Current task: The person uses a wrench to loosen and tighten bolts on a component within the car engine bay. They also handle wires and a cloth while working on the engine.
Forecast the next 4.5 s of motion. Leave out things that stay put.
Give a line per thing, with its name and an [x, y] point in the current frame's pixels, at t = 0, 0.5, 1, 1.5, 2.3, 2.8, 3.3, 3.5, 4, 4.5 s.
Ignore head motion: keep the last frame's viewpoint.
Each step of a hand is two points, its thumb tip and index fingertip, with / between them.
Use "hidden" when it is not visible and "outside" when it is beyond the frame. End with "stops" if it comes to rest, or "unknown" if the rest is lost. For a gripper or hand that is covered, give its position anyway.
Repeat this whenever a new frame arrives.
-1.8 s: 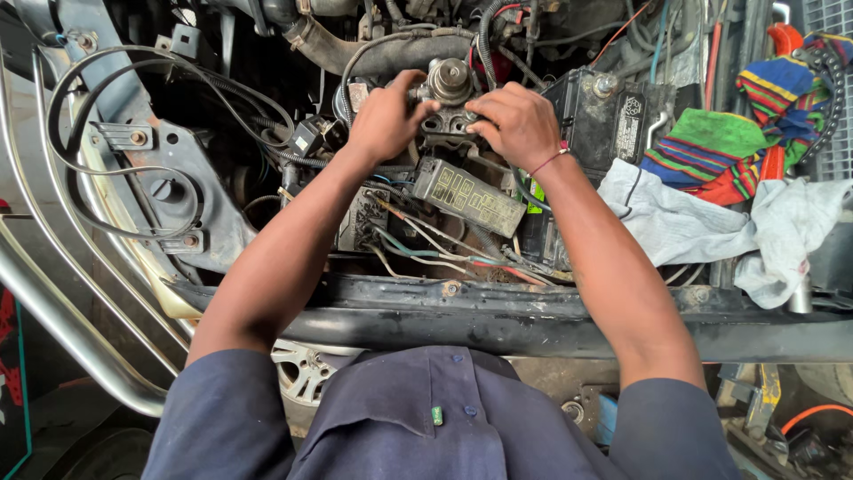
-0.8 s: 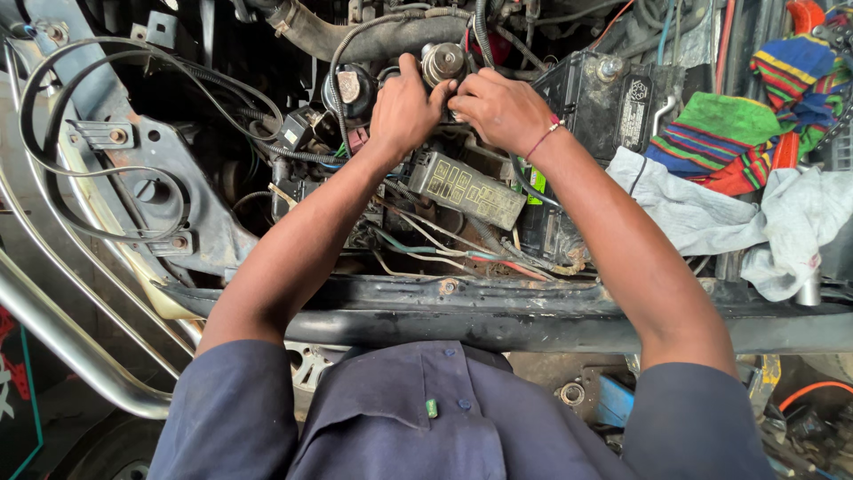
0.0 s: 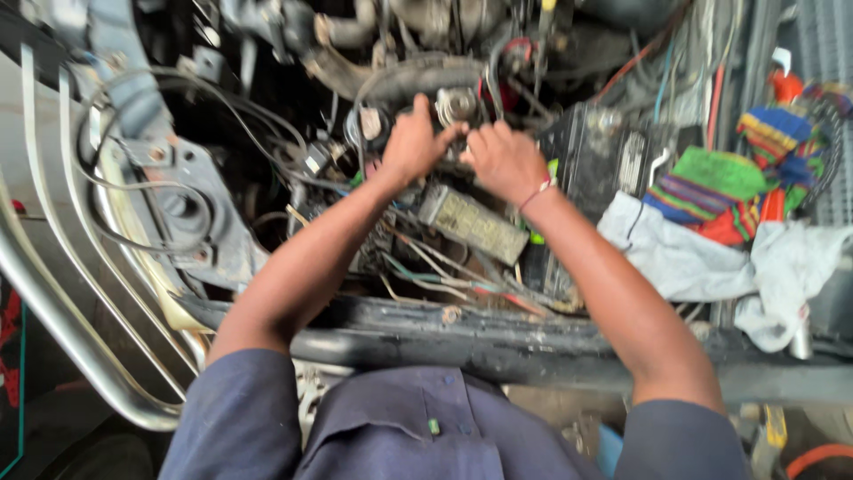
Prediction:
left hand: [464, 126]/[424, 108] [466, 135]/[428, 118] [464, 135]/[427, 118] [464, 135]/[428, 117] [484, 112]/[434, 84] [484, 117]/[455, 89] [485, 112]/[455, 88] [486, 114]/[456, 89] stops
right hand: [463, 162]/[472, 139] [464, 162]/[484, 154] [471, 170]/[485, 157] [460, 162]/[484, 147] [485, 157]/[482, 145] [480, 153]/[480, 143] [473, 148]/[491, 143] [466, 154]/[486, 142] [470, 160]/[485, 144] [463, 168]/[491, 137]

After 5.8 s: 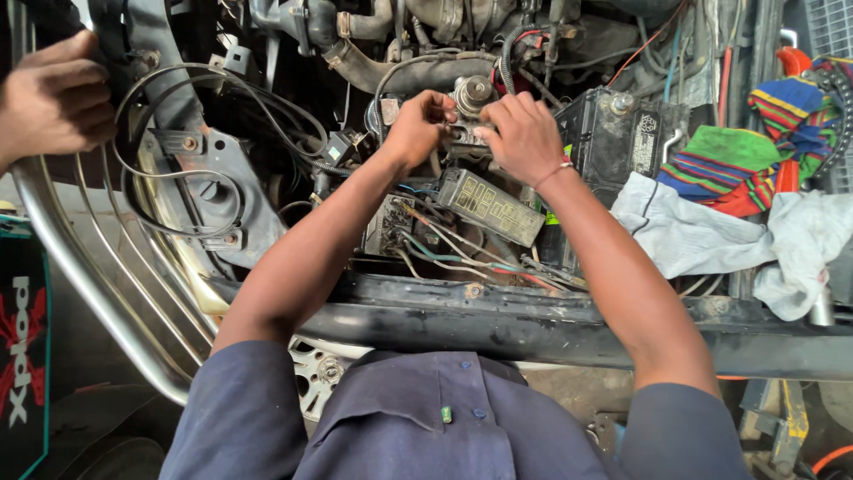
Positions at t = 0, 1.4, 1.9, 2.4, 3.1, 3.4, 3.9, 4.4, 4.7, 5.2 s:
left hand: [450, 129]/[455, 104] [440, 138]/[447, 127] [443, 136]/[447, 130] [435, 139]/[448, 129] [450, 137]/[449, 129] [463, 144]/[456, 135] [442, 165]/[454, 151] [457, 150]/[446, 130] [462, 149]/[452, 138] [462, 140]/[449, 130]
right hand: [474, 133]/[485, 120] [460, 146]/[462, 123] [461, 142]/[465, 121] [466, 146]/[461, 133] [460, 152]/[466, 136] [464, 156]/[469, 138] [510, 163]/[516, 133] [532, 168]/[539, 143] [536, 149]/[541, 119] [528, 163]/[457, 154]

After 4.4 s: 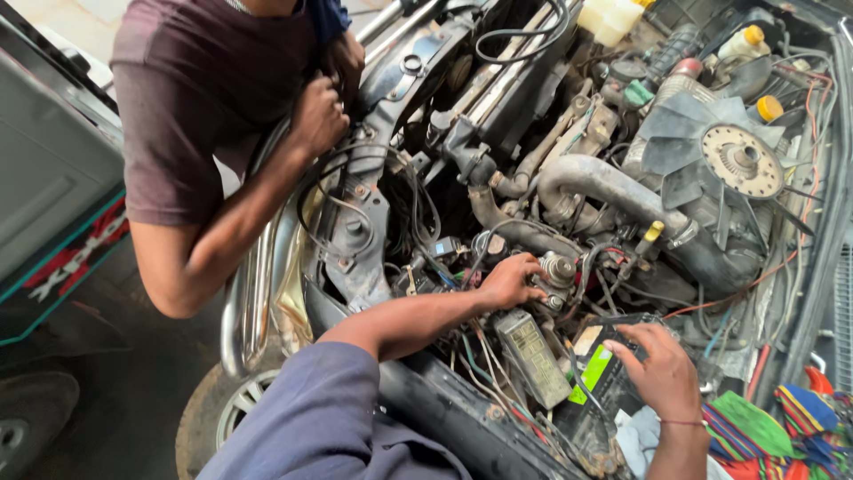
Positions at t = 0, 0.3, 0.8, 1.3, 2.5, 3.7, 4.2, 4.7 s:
white cloth rag: [637, 437] [637, 437] [637, 437] [637, 437] [637, 437] [637, 437] outside outside
left hand: [545, 300]/[543, 281] [548, 301]/[544, 289] [554, 296]/[545, 283] [543, 294]/[546, 283] [555, 297]/[553, 293] [551, 303]/[554, 292] [536, 302]/[539, 301] [535, 299]/[535, 297]
right hand: [609, 346]/[622, 330] [621, 333]/[632, 314] [624, 336]/[562, 301] [541, 295]/[463, 264] [744, 399]/[680, 346] unknown

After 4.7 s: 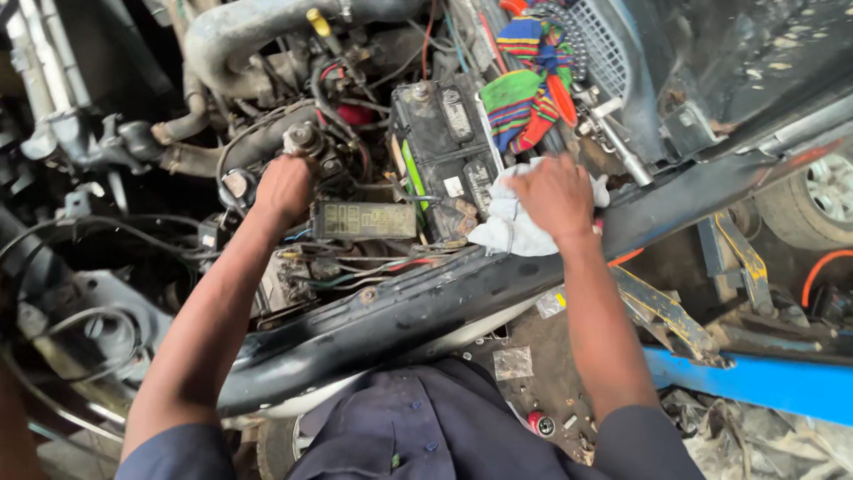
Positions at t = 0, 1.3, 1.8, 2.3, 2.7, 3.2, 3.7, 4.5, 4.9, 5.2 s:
white cloth rag: [522, 220] [553, 188] stops
small silver wrench: hidden [420, 117] [398, 129] [405, 132] [405, 126] [404, 133] [415, 127] [413, 116] [417, 118] [420, 128]
left hand: [304, 183]/[303, 181] [332, 176]/[327, 173] [328, 171]/[327, 169] [327, 163]/[325, 163] [327, 157]/[326, 156] [335, 158]/[333, 158] [342, 164]/[344, 158] [326, 166]/[321, 157] [332, 170]/[332, 167] [335, 169]/[333, 169]
right hand: [504, 185]/[526, 186] [434, 144]/[435, 131] [418, 154]/[418, 138] [419, 150]/[420, 135] [422, 146]/[422, 131] [422, 154]/[422, 138] [434, 152]/[435, 136] [431, 141]/[433, 127] [432, 146]/[432, 130] [432, 149]/[433, 133]

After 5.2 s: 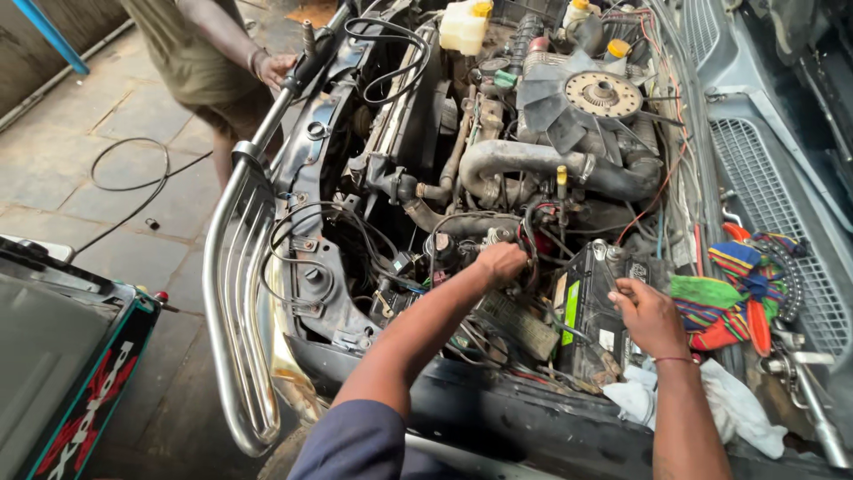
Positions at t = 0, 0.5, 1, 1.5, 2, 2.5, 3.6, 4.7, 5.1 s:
small silver wrench: [608, 272] [614, 269] [608, 259] [612, 261] [611, 260] [611, 263] [533, 258] [526, 269] [526, 253]
left hand: [511, 267]/[508, 267] [509, 269]/[509, 267] [506, 261]/[511, 258] [510, 265]/[510, 266] [508, 262]/[510, 260] [503, 266]/[503, 264] [488, 263]/[513, 246] [490, 266]/[515, 246] [491, 248]/[506, 231]
right hand: [610, 292]/[616, 281] [618, 293]/[625, 283] [614, 284]/[622, 275] [616, 284]/[624, 274] [617, 284]/[625, 274] [613, 283]/[620, 274] [547, 259]/[545, 258] [534, 276]/[534, 279] [530, 262]/[529, 267]

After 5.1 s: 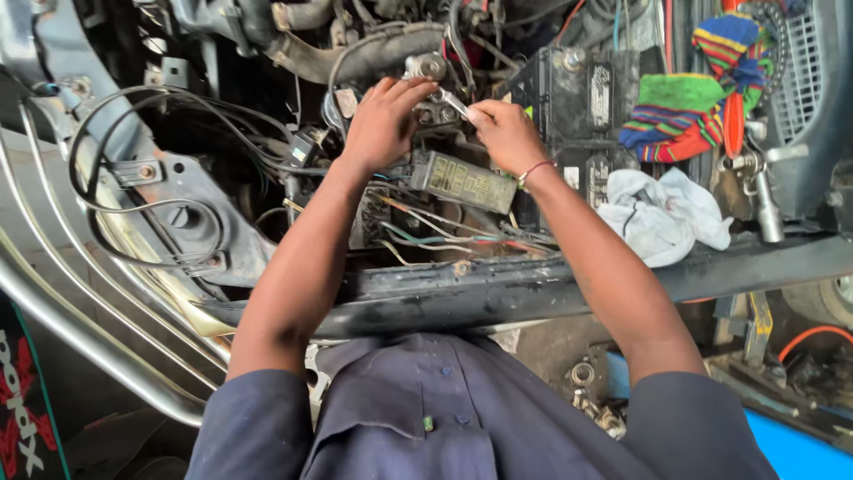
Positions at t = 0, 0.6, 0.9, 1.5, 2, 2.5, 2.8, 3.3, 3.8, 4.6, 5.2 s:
small silver wrench: [457, 105] [445, 121] [439, 122] [439, 127] [429, 124] [431, 131] [439, 121] [435, 132] [438, 131] [449, 130] [446, 133]
left hand: [412, 117]/[429, 86] [423, 110]/[401, 118] [424, 107]/[401, 117] [423, 107]/[397, 107] stops
right hand: [466, 119]/[465, 123] [454, 133]/[452, 133] [451, 131]/[450, 143] [450, 133]/[447, 139] [439, 137]/[438, 140] [440, 129]/[444, 138] [448, 122]/[452, 134] [442, 130]/[445, 143] [443, 126]/[448, 137] [452, 137]/[454, 147] [453, 134]/[455, 148]

